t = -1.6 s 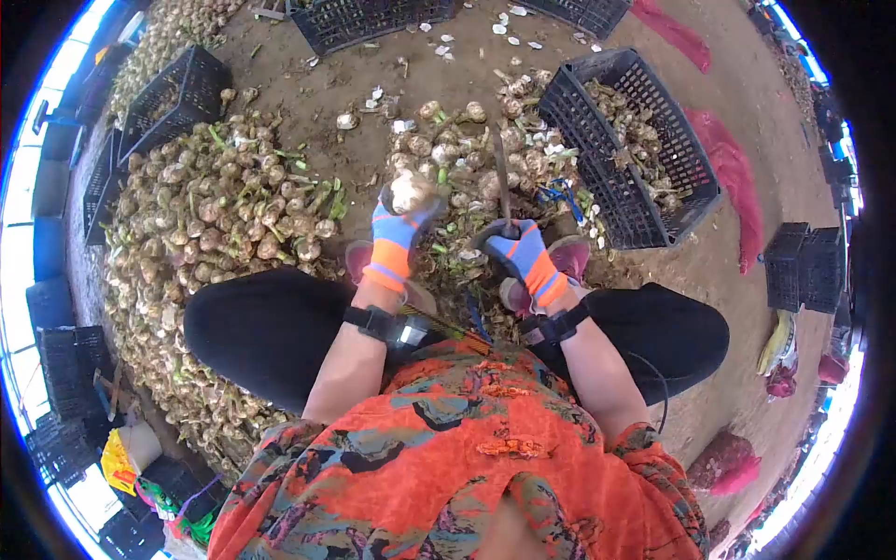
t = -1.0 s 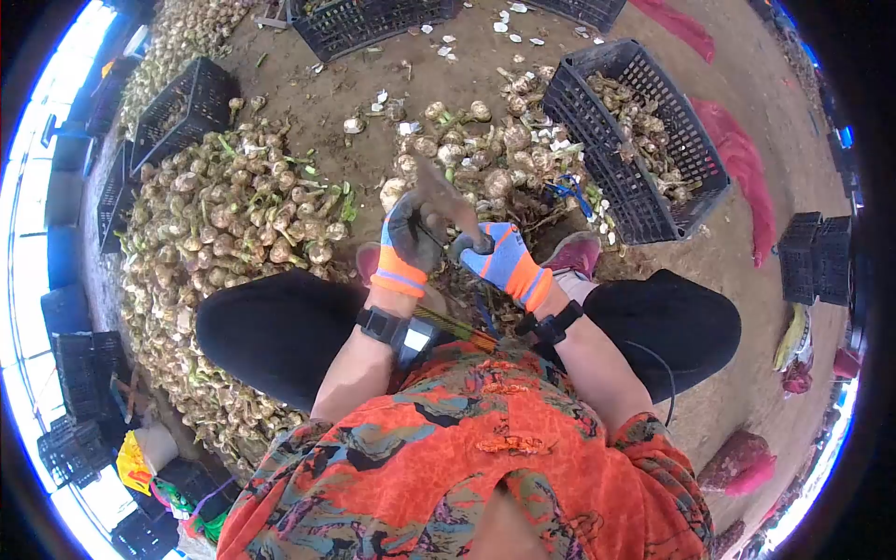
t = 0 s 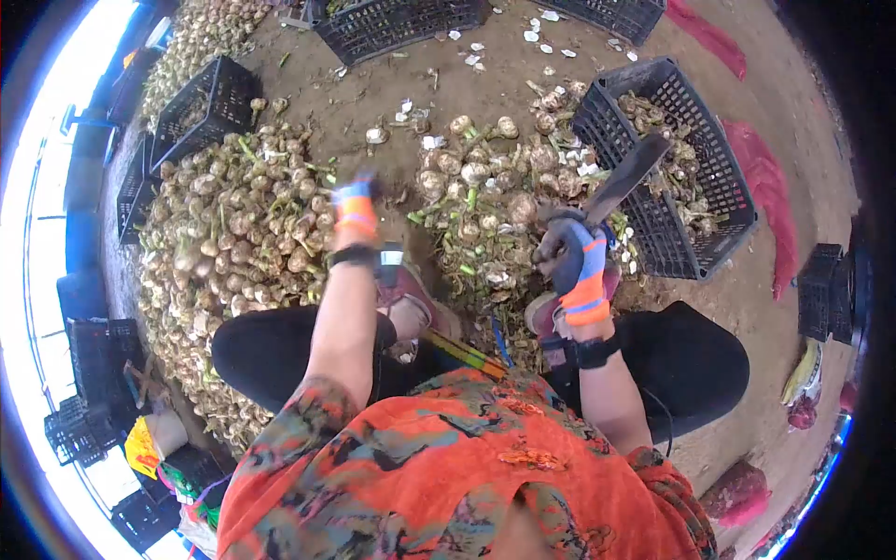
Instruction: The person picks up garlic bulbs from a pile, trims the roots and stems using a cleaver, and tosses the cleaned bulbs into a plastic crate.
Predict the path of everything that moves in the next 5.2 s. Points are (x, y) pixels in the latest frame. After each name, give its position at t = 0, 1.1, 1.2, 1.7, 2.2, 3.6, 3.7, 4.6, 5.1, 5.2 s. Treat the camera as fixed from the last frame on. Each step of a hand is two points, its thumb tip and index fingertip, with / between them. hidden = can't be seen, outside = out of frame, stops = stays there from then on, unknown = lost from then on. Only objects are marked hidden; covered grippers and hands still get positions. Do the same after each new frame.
steel cleaver: (626, 178) (584, 194) (579, 193) (447, 278) (448, 272) (533, 219) (462, 239) (470, 239) (527, 222) (574, 223)
garlic bulb: hidden (473, 251) (474, 256) (469, 236) (466, 234) (438, 224) (432, 206) (422, 224) (438, 227) (390, 229)
left hand: (366, 179)/(363, 174) (477, 277)/(473, 223) (483, 278)/(488, 231) (431, 230)/(459, 220) (452, 245)/(450, 218) (437, 226)/(442, 197) (444, 240)/(450, 208) (456, 241)/(460, 225) (448, 222)/(453, 218) (391, 226)/(396, 216)
right hand: (560, 227)/(547, 218) (509, 256)/(508, 237) (514, 259)/(512, 240) (499, 313)/(512, 288) (500, 307)/(510, 282) (506, 268)/(504, 261) (502, 276)/(503, 261) (481, 290)/(481, 268) (511, 259)/(519, 254) (561, 233)/(559, 232)

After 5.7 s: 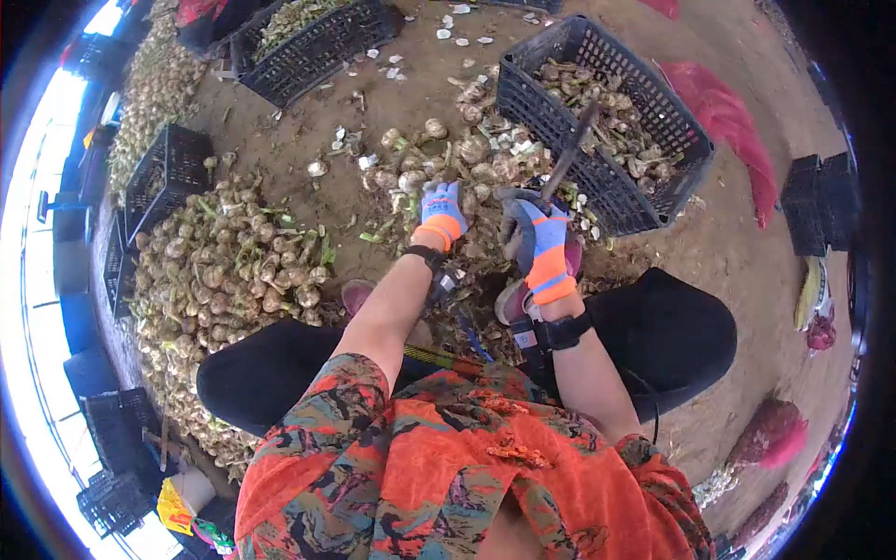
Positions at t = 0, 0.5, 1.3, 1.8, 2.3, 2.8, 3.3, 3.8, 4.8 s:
steel cleaver: (568, 151) (510, 163) (407, 271) (464, 204) (398, 275) (411, 259) (443, 203) (568, 162) (375, 262)
garlic bulb: hidden (436, 230) (407, 238) (380, 234) (399, 243) (404, 240) (331, 227) (194, 257) hidden
left hand: (468, 217)/(455, 176) (447, 244)/(434, 204) (406, 258)/(398, 226) (407, 251)/(373, 211) (394, 254)/(377, 217) (411, 267)/(408, 258) (338, 227)/(340, 225) (210, 244)/(210, 235) (365, 226)/(376, 216)
right hand: (517, 200)/(509, 193) (478, 219)/(467, 213) (457, 297)/(467, 270) (457, 255)/(462, 246) (445, 296)/(455, 270) (451, 288)/(457, 263) (433, 276)/(429, 273) (504, 208)/(498, 206) (429, 284)/(437, 259)

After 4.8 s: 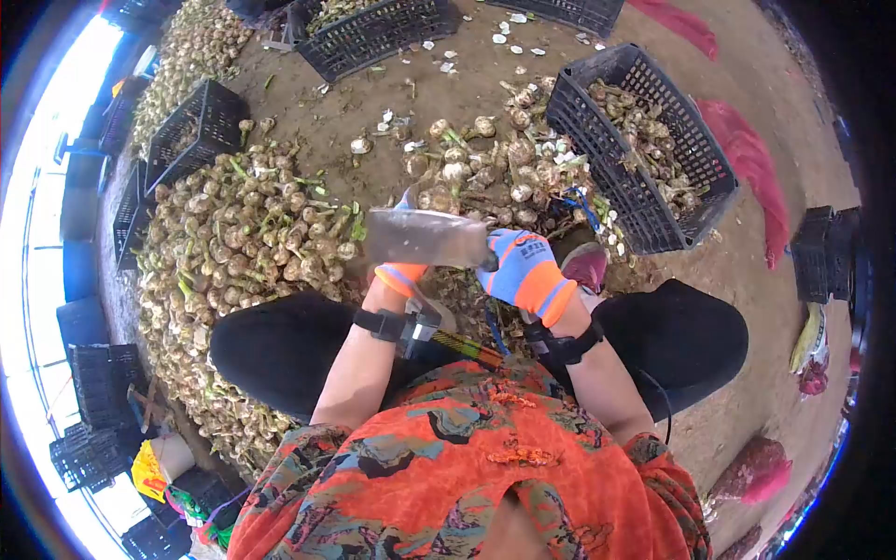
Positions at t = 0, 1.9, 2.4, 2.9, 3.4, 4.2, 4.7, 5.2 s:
steel cleaver: (428, 238) (590, 160) (537, 163) (536, 165) (434, 248) (534, 196) (457, 213) (596, 157)
garlic bulb: hidden hidden (432, 208) (461, 210) (458, 217) (427, 209) (418, 202) hidden
left hand: (427, 200)/(438, 192) (444, 222)/(434, 213) (447, 219)/(444, 208) (444, 196)/(470, 188) (440, 217)/(452, 214) (444, 210)/(435, 190) (433, 205)/(443, 206) (403, 177)/(397, 167)
right hand: (481, 266)/(489, 244) (540, 209)/(529, 207) (513, 213)/(507, 204) (503, 228)/(495, 225) (486, 280)/(494, 261) (511, 240)/(509, 233) (472, 266)/(475, 258) (539, 205)/(532, 204)

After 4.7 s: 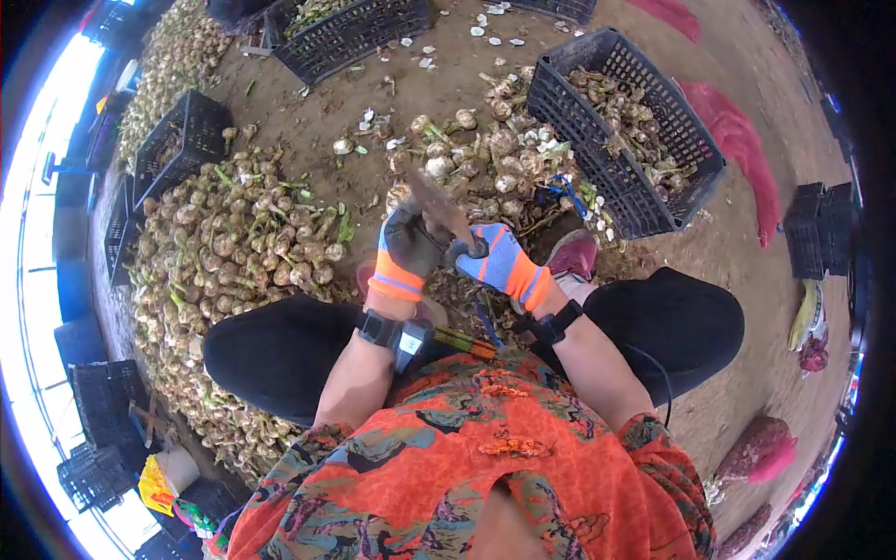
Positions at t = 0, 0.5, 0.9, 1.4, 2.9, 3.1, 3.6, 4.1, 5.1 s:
steel cleaver: (440, 207) (577, 143) (555, 138) (409, 236) (499, 216) (577, 129) (516, 146) (407, 237) (493, 178)
garlic bulb: hidden hidden (422, 195) (427, 194) (297, 188) hidden hidden hidden hidden
garlic bulb: (399, 161) (399, 161) (399, 161) (399, 161) (399, 161) (399, 161) (386, 155) (426, 192) (407, 201)
left hand: (414, 201)/(424, 200) (386, 175)/(379, 166) (432, 198)/(418, 183) (400, 190)/(422, 187) (319, 200)/(319, 185) (324, 150)/(324, 140) (382, 153)/(387, 150) (402, 193)/(415, 192) (425, 217)/(398, 176)
right hand: (457, 260)/(460, 251) (521, 194)/(514, 193) (510, 199)/(502, 195) (466, 265)/(476, 242) (494, 224)/(492, 221) (524, 188)/(516, 180) (492, 198)/(486, 191) (464, 263)/(472, 240) (493, 220)/(497, 219)

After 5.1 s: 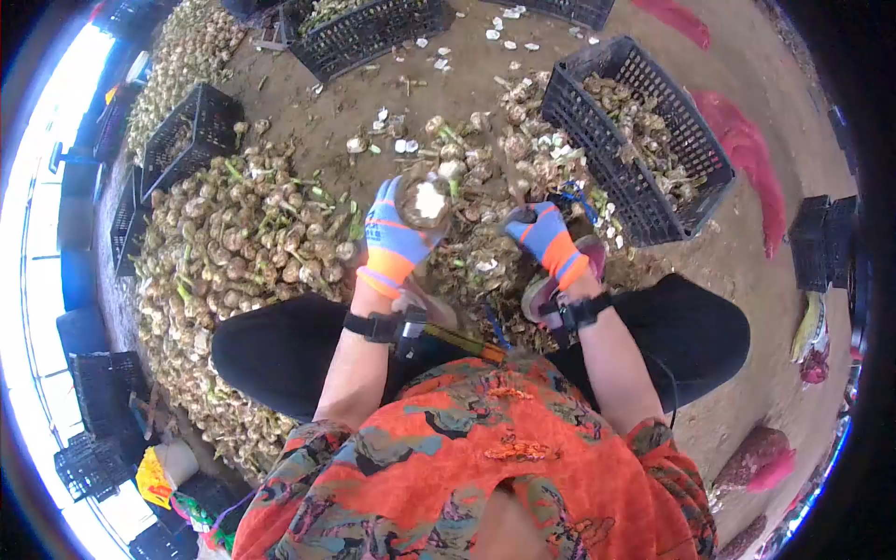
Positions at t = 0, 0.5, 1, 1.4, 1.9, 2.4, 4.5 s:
steel cleaver: (510, 182) (455, 202) (569, 136) (539, 141) (443, 201) (444, 233) (569, 140)
garlic bulb: (426, 202) (408, 188) hidden hidden hidden hidden hidden
garlic bulb: hidden hidden hidden (381, 121) (457, 157) (462, 202) hidden
garlic bulb: (435, 126) (435, 126) (435, 126) (435, 126) (435, 126) (435, 126) (417, 115)
left hand: (443, 219)/(417, 176) (416, 194)/(418, 192) (359, 146)/(350, 145) (393, 121)/(390, 116) (443, 155)/(464, 145) (445, 209)/(449, 189) (430, 131)/(429, 126)
right hand: (508, 224)/(512, 223) (468, 248)/(463, 242) (529, 191)/(515, 188) (506, 189)/(496, 185) (493, 236)/(499, 217) (490, 268)/(501, 249) (522, 185)/(514, 179)

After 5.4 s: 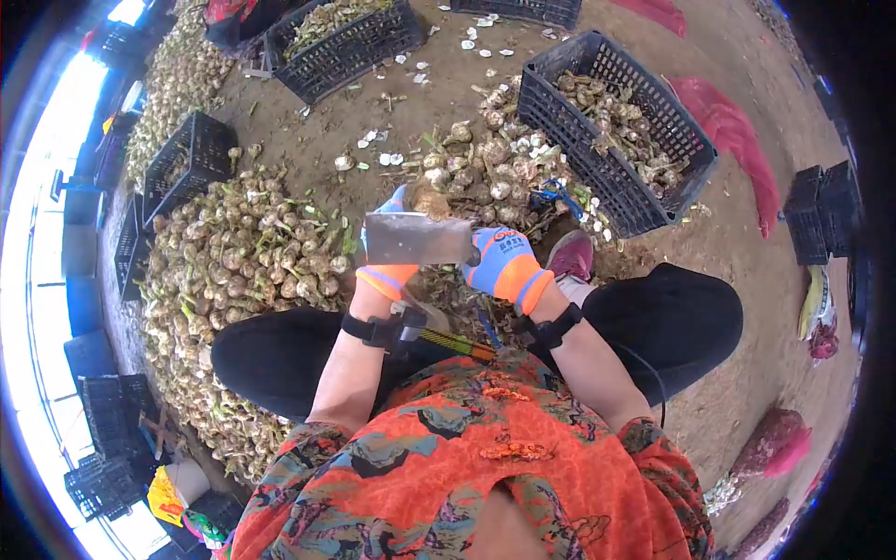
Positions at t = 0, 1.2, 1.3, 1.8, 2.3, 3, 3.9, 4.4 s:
steel cleaver: (420, 239) (560, 139) (549, 140) (434, 207) (418, 239) (487, 196) (546, 145) (495, 174)
garlic bulb with green stem: (435, 176) (435, 176) (433, 177) (423, 181) (436, 199) (374, 188) hidden hidden
garlic bulb: hidden hidden hidden hidden hidden hidden (430, 153) (394, 186)
left hand: (424, 223)/(406, 189) (392, 165)/(386, 179) (447, 170)/(427, 187) (399, 185)/(413, 180) (429, 213)/(421, 190) (380, 195)/(390, 191) (439, 160)/(424, 146) (372, 190)/(395, 179)
right hand: (464, 269)/(475, 251) (511, 192)/(502, 192) (508, 194)/(501, 195) (475, 240)/(482, 222) (471, 266)/(483, 245) (475, 235)/(472, 230) (507, 192)/(501, 189) (479, 226)/(472, 220)

